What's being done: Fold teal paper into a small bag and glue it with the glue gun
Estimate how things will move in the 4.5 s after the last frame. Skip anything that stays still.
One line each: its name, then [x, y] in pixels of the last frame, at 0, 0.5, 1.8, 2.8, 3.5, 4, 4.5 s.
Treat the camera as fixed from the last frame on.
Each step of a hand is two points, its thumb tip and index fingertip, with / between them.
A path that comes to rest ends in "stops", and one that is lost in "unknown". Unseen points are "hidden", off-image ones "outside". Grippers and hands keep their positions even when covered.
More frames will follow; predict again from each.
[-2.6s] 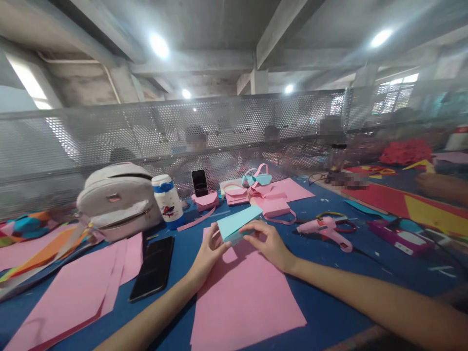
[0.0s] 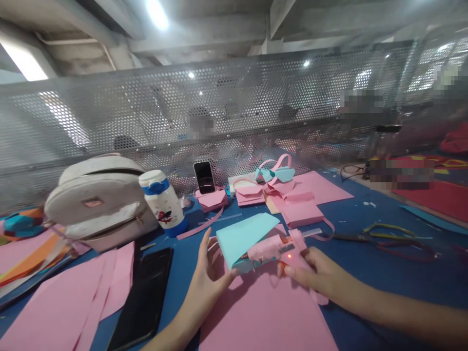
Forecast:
right hand: [282, 264]/[280, 277] [280, 258]/[279, 280] [281, 256]/[288, 282] [281, 257]/[290, 282] [283, 256]/[294, 280] [285, 255]/[298, 281] [287, 255]/[304, 281]

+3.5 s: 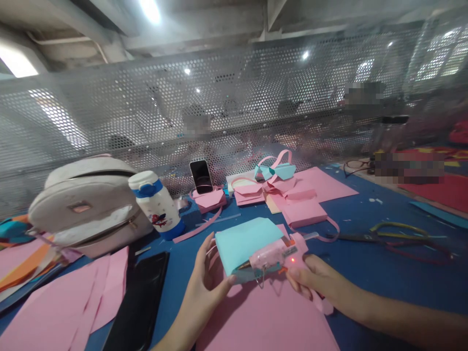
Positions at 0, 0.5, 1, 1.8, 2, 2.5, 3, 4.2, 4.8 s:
pink glue gun: [284, 254] [286, 253] [289, 253] [293, 252] [295, 252] [298, 252] [300, 251] stops
right hand: [285, 263]/[297, 288] [287, 262]/[302, 289] [290, 262]/[308, 290] [295, 262]/[314, 290] [297, 262]/[318, 290] [299, 262]/[322, 289] [300, 261]/[322, 287] [299, 260]/[316, 287] [302, 258]/[308, 285]

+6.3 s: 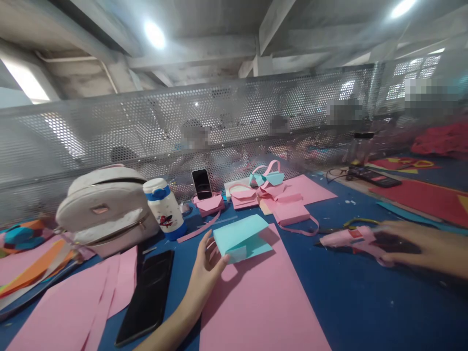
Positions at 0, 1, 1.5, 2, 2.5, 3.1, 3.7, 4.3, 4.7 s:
folded teal paper bag: [240, 238] [248, 254] [251, 261] [250, 262] [250, 262] [251, 263] [251, 264] [252, 268] [251, 268]
left hand: [226, 249]/[212, 231] [224, 252]/[215, 231] [223, 252]/[218, 233] [223, 252]/[218, 233] [223, 253]/[218, 234] [225, 255]/[221, 234] [225, 256]/[222, 234] [236, 266]/[219, 233] [242, 268]/[221, 237]
right hand: [374, 243]/[370, 233] [261, 242]/[256, 247] [263, 256]/[252, 259] [263, 258]/[249, 260] [263, 260]/[250, 262] [265, 261]/[250, 262] [265, 263]/[249, 265] [260, 262]/[249, 261] [259, 266]/[248, 264]

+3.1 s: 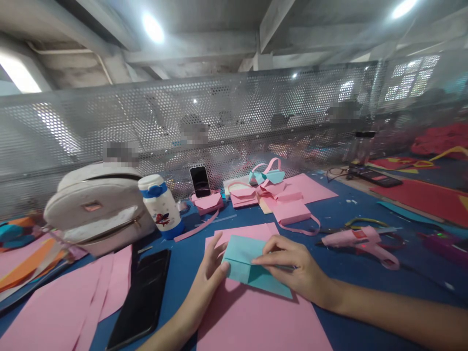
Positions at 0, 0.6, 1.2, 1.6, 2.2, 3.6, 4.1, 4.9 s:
folded teal paper bag: [252, 264] [252, 265] [252, 270] [251, 269] [254, 268] [258, 291] [260, 302] [264, 305]
left hand: [224, 256]/[220, 233] [224, 256]/[221, 233] [235, 267]/[218, 232] [242, 269]/[220, 236] [251, 274]/[237, 244] [234, 271]/[230, 239] [235, 283]/[236, 244] [236, 288]/[239, 248]
right hand: [266, 262]/[250, 264] [266, 264]/[250, 267] [261, 263]/[249, 262] [260, 267]/[248, 265] [261, 273]/[246, 270] outside/[245, 270] [270, 338]/[246, 264] [269, 329]/[247, 264]

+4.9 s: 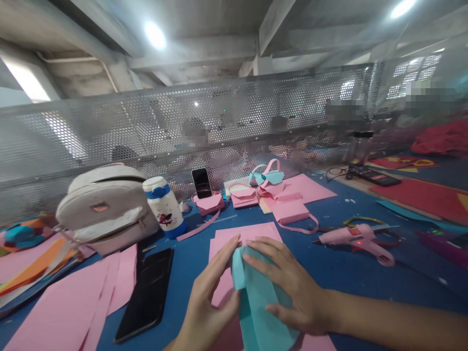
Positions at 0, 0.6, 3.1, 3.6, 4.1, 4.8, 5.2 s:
folded teal paper bag: [260, 295] [262, 297] [253, 276] [252, 285] [247, 262] [242, 256] [238, 258]
right hand: [266, 317]/[245, 259] [264, 313]/[245, 258] [263, 240]/[251, 237] [262, 242]/[251, 239] [266, 239]/[254, 230] [266, 247]/[255, 232] [262, 260]/[252, 246]

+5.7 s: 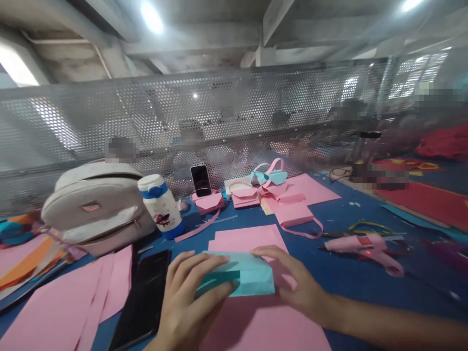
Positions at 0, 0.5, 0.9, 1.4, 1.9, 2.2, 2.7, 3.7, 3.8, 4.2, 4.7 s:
folded teal paper bag: [235, 275] [242, 285] [243, 282] [245, 288] [245, 287] [246, 290] stops
left hand: [219, 279]/[235, 287] [226, 284]/[241, 288] [231, 281]/[244, 292] [236, 285]/[251, 301] [237, 285]/[247, 303] [231, 289]/[247, 304] [233, 293]/[250, 307] [235, 297]/[250, 310] [234, 297]/[250, 309] [235, 296]/[249, 306] [232, 293]/[249, 304]
right hand: [265, 289]/[254, 256] [270, 296]/[260, 269] [271, 298]/[261, 268] [276, 306]/[263, 277] [283, 306]/[265, 276] [285, 303]/[269, 289] [281, 294]/[275, 293] stops

